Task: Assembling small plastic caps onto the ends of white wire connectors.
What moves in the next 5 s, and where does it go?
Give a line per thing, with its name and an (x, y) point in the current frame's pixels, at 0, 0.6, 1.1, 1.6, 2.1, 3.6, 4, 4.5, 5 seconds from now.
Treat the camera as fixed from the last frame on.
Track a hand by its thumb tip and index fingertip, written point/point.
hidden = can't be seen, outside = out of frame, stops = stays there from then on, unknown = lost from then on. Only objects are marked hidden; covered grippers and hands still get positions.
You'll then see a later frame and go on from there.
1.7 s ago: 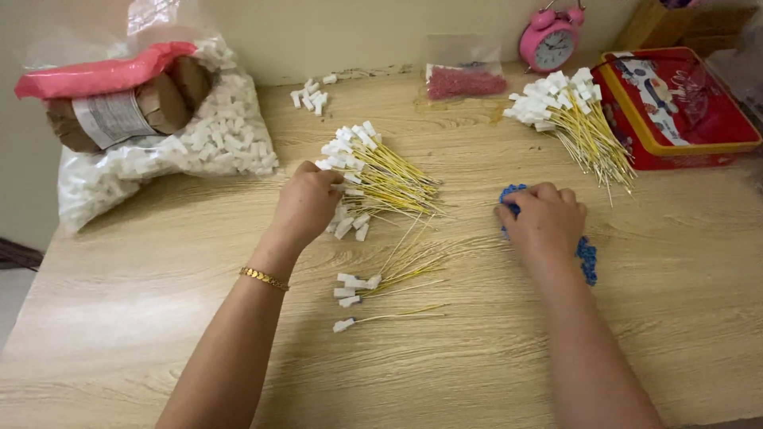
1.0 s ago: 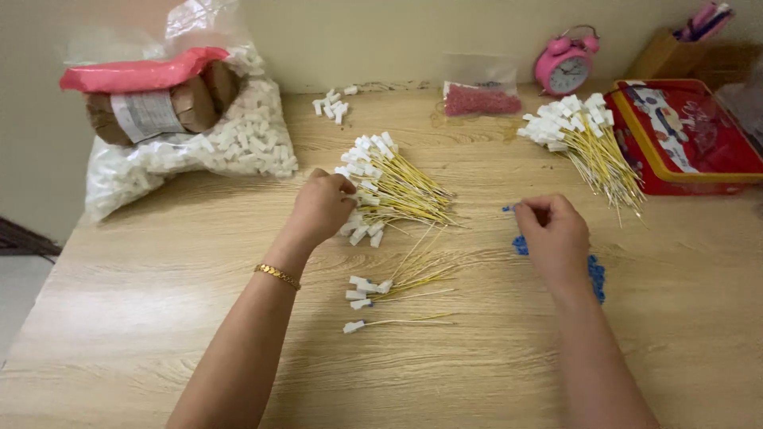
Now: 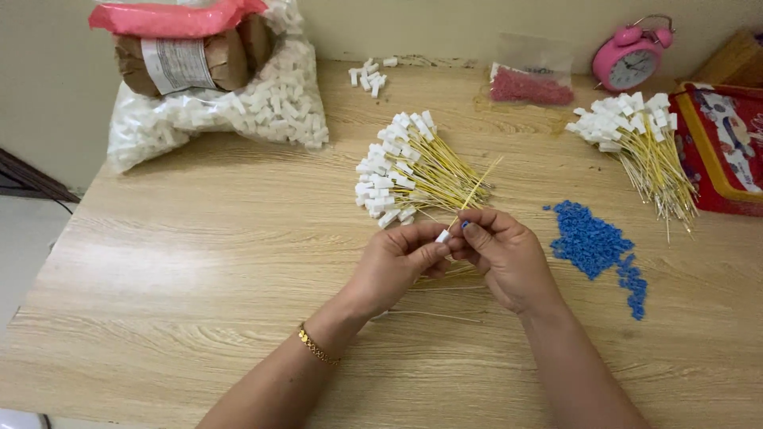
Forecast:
small bunch of capped wire connectors: (412, 281) (412, 281) (412, 281) (412, 281) (412, 281) (412, 281) (415, 289) (288, 254) (233, 217)
white connector with wires: (457, 219) (454, 217) (453, 217) (458, 224) (445, 233) (415, 274) hidden hidden hidden
small blue plastic cap: (465, 224) (463, 229) (467, 227) (458, 228) (448, 229) hidden hidden hidden hidden
left hand: (444, 246)/(447, 228) (440, 243)/(441, 225) (437, 240)/(442, 224) (440, 243)/(444, 228) (442, 244)/(448, 231) (401, 288)/(405, 274) (411, 335)/(415, 264) (285, 269)/(288, 259) (348, 207)/(347, 185)
right hand: (468, 223)/(463, 213) (467, 231)/(461, 220) (474, 227)/(467, 218) (460, 233)/(460, 224) (454, 239)/(447, 225) (553, 207)/(552, 199) (563, 197)/(566, 199) (554, 203)/(560, 199) (549, 205)/(555, 194)

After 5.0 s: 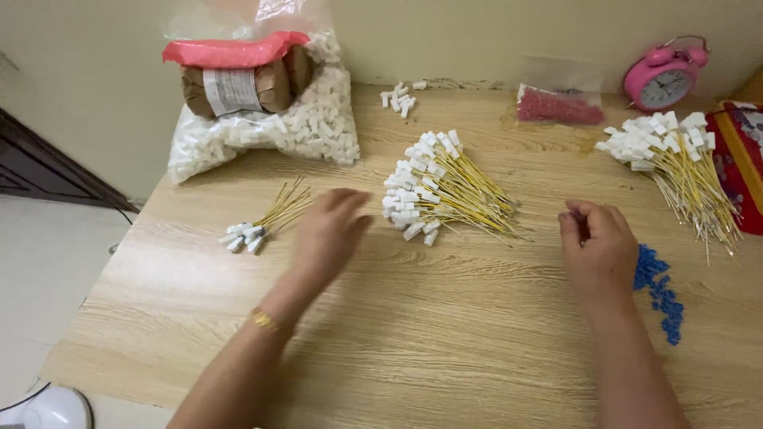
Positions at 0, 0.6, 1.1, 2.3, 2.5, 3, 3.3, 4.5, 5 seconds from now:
white connector with wires: hidden (410, 212) (471, 234) (436, 294) (430, 303) stops
white connector with wires: hidden hidden hidden hidden hidden hidden (425, 196) (448, 252) (445, 263)
left hand: (369, 214)/(368, 193) (410, 224)/(406, 206) (462, 263)/(460, 235) (422, 291)/(421, 276) (411, 222)/(412, 212) (402, 203)/(400, 202) (410, 210)/(412, 197) (453, 261)/(439, 238) (432, 281)/(431, 248)
right hand: (567, 217)/(573, 206) (535, 217)/(540, 208) (463, 245)/(466, 238) (591, 216)/(595, 210) (582, 223)/(589, 215) (589, 213)/(589, 206) (584, 216)/(596, 205) (457, 259)/(451, 241) (481, 253)/(468, 236)

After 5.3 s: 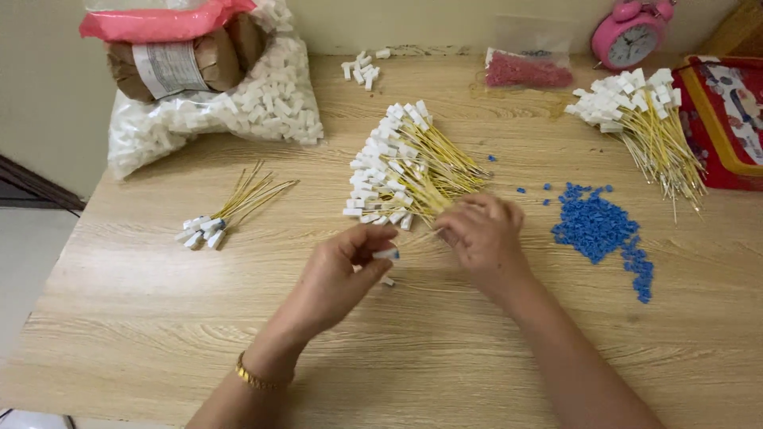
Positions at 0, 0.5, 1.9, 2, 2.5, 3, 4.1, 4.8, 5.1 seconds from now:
white connector with wires: (405, 247) (380, 165) (408, 291) (408, 291) (408, 291) (408, 291) (408, 291) (408, 291) hidden
white connector with wires: hidden hidden (361, 202) (366, 202) (451, 205) (452, 211) (414, 290) (414, 290) hidden
white connector with wires: hidden hidden hidden hidden hidden hidden (364, 204) (407, 210) (444, 200)
small blue plastic cap: (397, 254) (372, 160) (394, 283) (394, 283) hidden hidden hidden hidden hidden
small blue plastic cap: (491, 157) (491, 157) (491, 157) (491, 157) (491, 157) (491, 157) hidden (473, 208) (463, 218)
left hand: (390, 266)/(396, 233) (362, 169)/(377, 140) (358, 229)/(359, 214) (354, 224)/(359, 208) (426, 230)/(438, 214) (433, 238)/(442, 217) (358, 222)/(359, 198) (382, 232)/(392, 217) (428, 230)/(431, 215)
right hand: (440, 227)/(436, 228) (469, 210)/(471, 180) (489, 205)/(483, 193) (478, 216)/(474, 204) (453, 221)/(445, 214) (445, 223)/(437, 215) (504, 158)/(508, 152) (485, 203)/(473, 195) (475, 213)/(464, 205)

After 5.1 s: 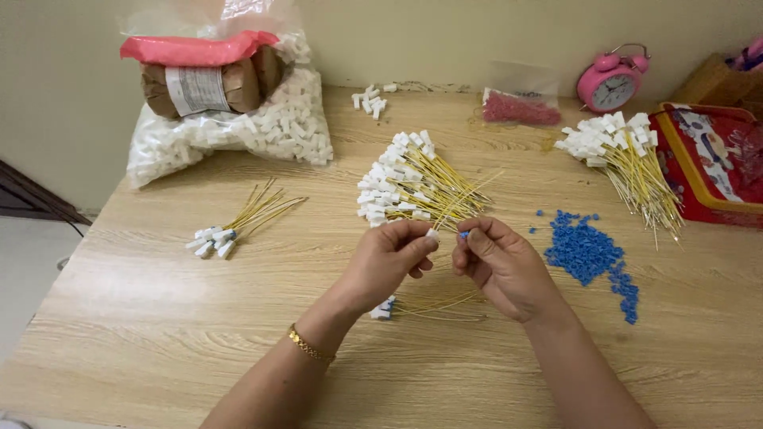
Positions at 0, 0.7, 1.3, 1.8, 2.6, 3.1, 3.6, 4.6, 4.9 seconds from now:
white connector with wires: (447, 218) (455, 231) (435, 240) (425, 300) (425, 300) (425, 300) hidden hidden hidden
white connector with wires: hidden hidden hidden hidden (388, 210) (420, 238) (445, 244) (455, 233) (446, 239)
small blue plastic cap: (464, 235) (446, 238) (431, 241) hidden hidden hidden hidden hidden hidden
left hand: (431, 244)/(434, 231) (449, 260)/(447, 240) (429, 249)/(435, 238) (400, 263)/(404, 259) (378, 220)/(382, 207) (407, 232)/(412, 230) (427, 266)/(426, 251) (449, 258)/(445, 242) (443, 254)/(441, 238)
right hand: (474, 231)/(463, 224) (451, 242)/(450, 233) (439, 258)/(428, 238) (535, 229)/(539, 225) (496, 221)/(489, 223) (438, 260)/(432, 253) (469, 236)/(463, 230) (458, 242)/(451, 237) (454, 247)/(443, 234)

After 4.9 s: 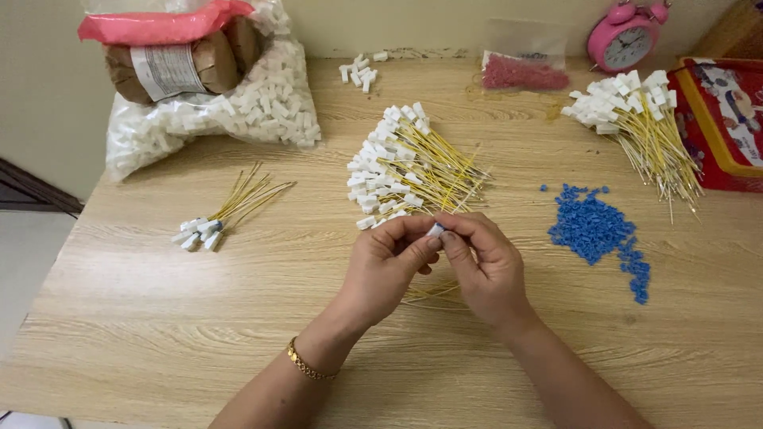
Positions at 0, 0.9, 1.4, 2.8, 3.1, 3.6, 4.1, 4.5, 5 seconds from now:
white connector with wires: (441, 224) (430, 226) (411, 290) hidden hidden hidden hidden hidden hidden
white connector with wires: hidden hidden hidden (426, 214) (433, 215) (443, 211) (439, 217) (440, 212) (420, 285)
small blue plastic cap: hidden hidden hidden hidden (446, 225) (437, 225) (428, 224) (421, 224) hidden
left hand: (438, 241)/(436, 223) (423, 237)/(427, 220) (404, 264)/(407, 266) (402, 212)/(416, 202) (415, 220)/(421, 207) (431, 235)/(430, 217) (427, 233)/(430, 221) (412, 236)/(414, 220) (371, 224)/(376, 209)
right hand: (449, 233)/(437, 220) (439, 241)/(425, 222) (548, 185)/(550, 188) (465, 220)/(457, 209) (451, 230)/(451, 218) (441, 228)/(440, 221) (433, 234)/(430, 219) (459, 219)/(451, 210) (545, 200)/(555, 196)

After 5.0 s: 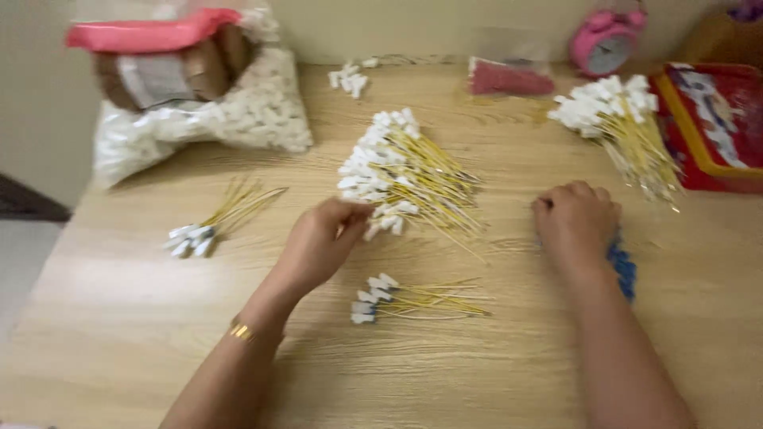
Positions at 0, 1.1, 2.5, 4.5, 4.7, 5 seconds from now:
white connector with wires: hidden (422, 208) (432, 232) (414, 292) stops
small blue plastic cap: hidden (459, 225) (429, 233) hidden hidden hidden
left hand: (365, 228)/(370, 214) (399, 240)/(402, 228) (427, 246)/(427, 224) (371, 189)/(376, 177) (371, 186)/(373, 175) (371, 180)/(370, 168)
right hand: (537, 205)/(546, 201) (466, 225)/(459, 217) (435, 243)/(426, 227) unknown

